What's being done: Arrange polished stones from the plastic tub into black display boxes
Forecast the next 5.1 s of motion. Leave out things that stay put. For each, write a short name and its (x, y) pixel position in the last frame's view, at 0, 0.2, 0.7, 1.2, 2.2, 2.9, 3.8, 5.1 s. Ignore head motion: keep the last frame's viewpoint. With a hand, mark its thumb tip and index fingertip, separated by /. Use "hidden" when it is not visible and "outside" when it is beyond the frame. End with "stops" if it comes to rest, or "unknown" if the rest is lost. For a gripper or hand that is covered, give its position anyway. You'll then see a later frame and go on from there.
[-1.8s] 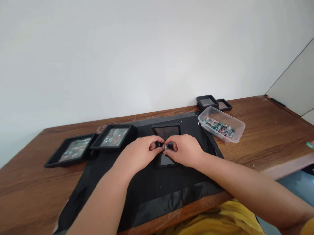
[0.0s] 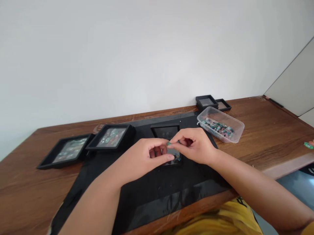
left hand: (174, 154)/(168, 157) (171, 149)/(172, 148) (171, 145)/(171, 146) (170, 139)/(166, 141) (172, 142)/(165, 147) (165, 136)/(155, 145) (170, 143)/(167, 150) (169, 151)/(161, 155)
right hand: (168, 145)/(170, 146) (170, 146)/(170, 147) (172, 144)/(170, 146) (168, 146)/(169, 135) (169, 145)/(167, 135) (172, 152)/(167, 145) (163, 149)/(163, 137) (167, 151)/(172, 148)

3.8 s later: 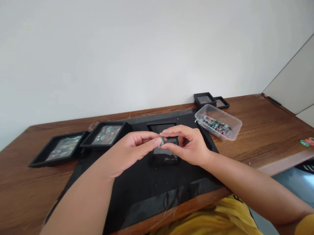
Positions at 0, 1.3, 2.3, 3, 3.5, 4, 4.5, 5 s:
left hand: (166, 141)/(164, 148) (165, 148)/(157, 153) (168, 143)/(163, 148) (181, 165)/(186, 162) (183, 163)/(184, 165) (186, 164)/(188, 165) (183, 165)/(184, 167) (180, 171)/(183, 171)
right hand: (159, 146)/(160, 135) (162, 149)/(168, 145) (163, 148)/(161, 144) (171, 133)/(171, 141) (184, 123)/(172, 126) (202, 124)/(172, 128) (195, 128)/(170, 132) (190, 129)/(169, 134)

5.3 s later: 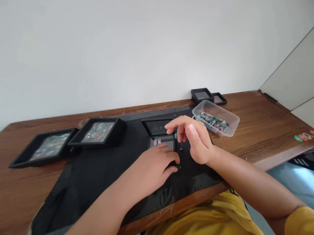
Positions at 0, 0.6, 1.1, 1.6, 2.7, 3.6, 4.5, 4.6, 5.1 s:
green polished stone: (179, 167) (181, 170) (181, 170) hidden hidden (162, 129) (159, 133) (159, 134) (157, 137)
left hand: (174, 165)/(177, 166) (177, 167)/(179, 170) (177, 167)/(183, 171) (177, 168)/(181, 169) (178, 158)/(178, 162) (163, 130)/(163, 125) (166, 137)/(167, 133) (166, 137)/(165, 133) (166, 136)/(169, 127)
right hand: (186, 126)/(166, 132) (183, 129)/(165, 134) (182, 130)/(165, 137) (181, 129)/(168, 141) (173, 134)/(168, 144) (173, 132)/(162, 137) (165, 149)/(159, 145) (164, 148)/(159, 143) (165, 146)/(162, 140)

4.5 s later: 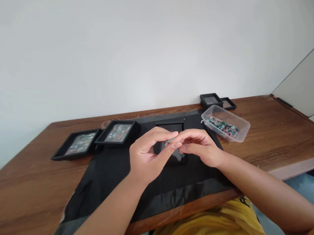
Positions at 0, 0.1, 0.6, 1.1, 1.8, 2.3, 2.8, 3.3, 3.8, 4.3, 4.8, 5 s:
green polished stone: (172, 136) (171, 136) (170, 139) (173, 132) (184, 143) (185, 143) (186, 142) (184, 142) (186, 148) stops
left hand: (178, 140)/(179, 136) (178, 139)/(178, 136) (178, 138)/(181, 131) (170, 133)/(177, 127) (180, 142)/(190, 142) (182, 142)/(191, 142) (183, 144)/(189, 140) (183, 145)/(189, 140) (184, 149)/(190, 148) (183, 149)/(189, 148) (184, 148)/(191, 145) (184, 147)/(191, 145)
right hand: (177, 150)/(172, 146) (176, 150)/(172, 145) (177, 148)/(175, 142) (181, 135)/(175, 136) (180, 142)/(178, 129) (182, 143)/(178, 130) (180, 142)/(178, 131) (180, 143)/(178, 131) (181, 150)/(178, 133) (180, 150)/(178, 135) (180, 147)/(178, 134) (180, 147)/(178, 134)

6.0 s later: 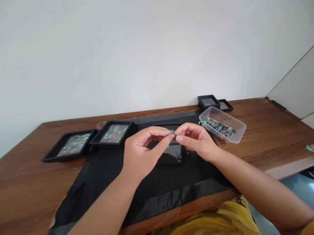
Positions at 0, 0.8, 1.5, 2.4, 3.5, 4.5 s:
green polished stone: (171, 133) (171, 140) (171, 144) stops
dark green slim stone: hidden hidden hidden (177, 155) (176, 147) (176, 145)
left hand: (171, 136)/(170, 135) (168, 130)/(169, 134) (164, 142)/(151, 155) (162, 149)/(151, 160) stops
right hand: (175, 139)/(176, 136) (168, 141)/(178, 141) (173, 147)/(174, 147) (179, 156)/(181, 153) (173, 154)/(177, 146) (182, 142)/(180, 138)

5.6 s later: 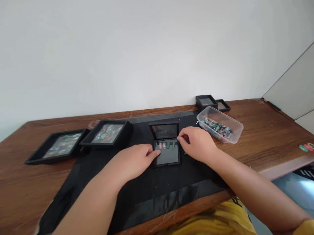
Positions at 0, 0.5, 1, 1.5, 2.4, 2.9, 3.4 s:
left hand: (158, 150)/(147, 162) (159, 150)/(145, 164) (169, 147)/(164, 150) (167, 140)/(169, 137) (172, 143)/(172, 138) (173, 142)/(169, 140) (166, 138)/(168, 142)
right hand: (180, 138)/(179, 141) (174, 141)/(174, 144) (169, 137)/(173, 141) (169, 136)/(175, 140) (165, 144)/(172, 145) (166, 144)/(173, 145) (166, 141)/(176, 141)

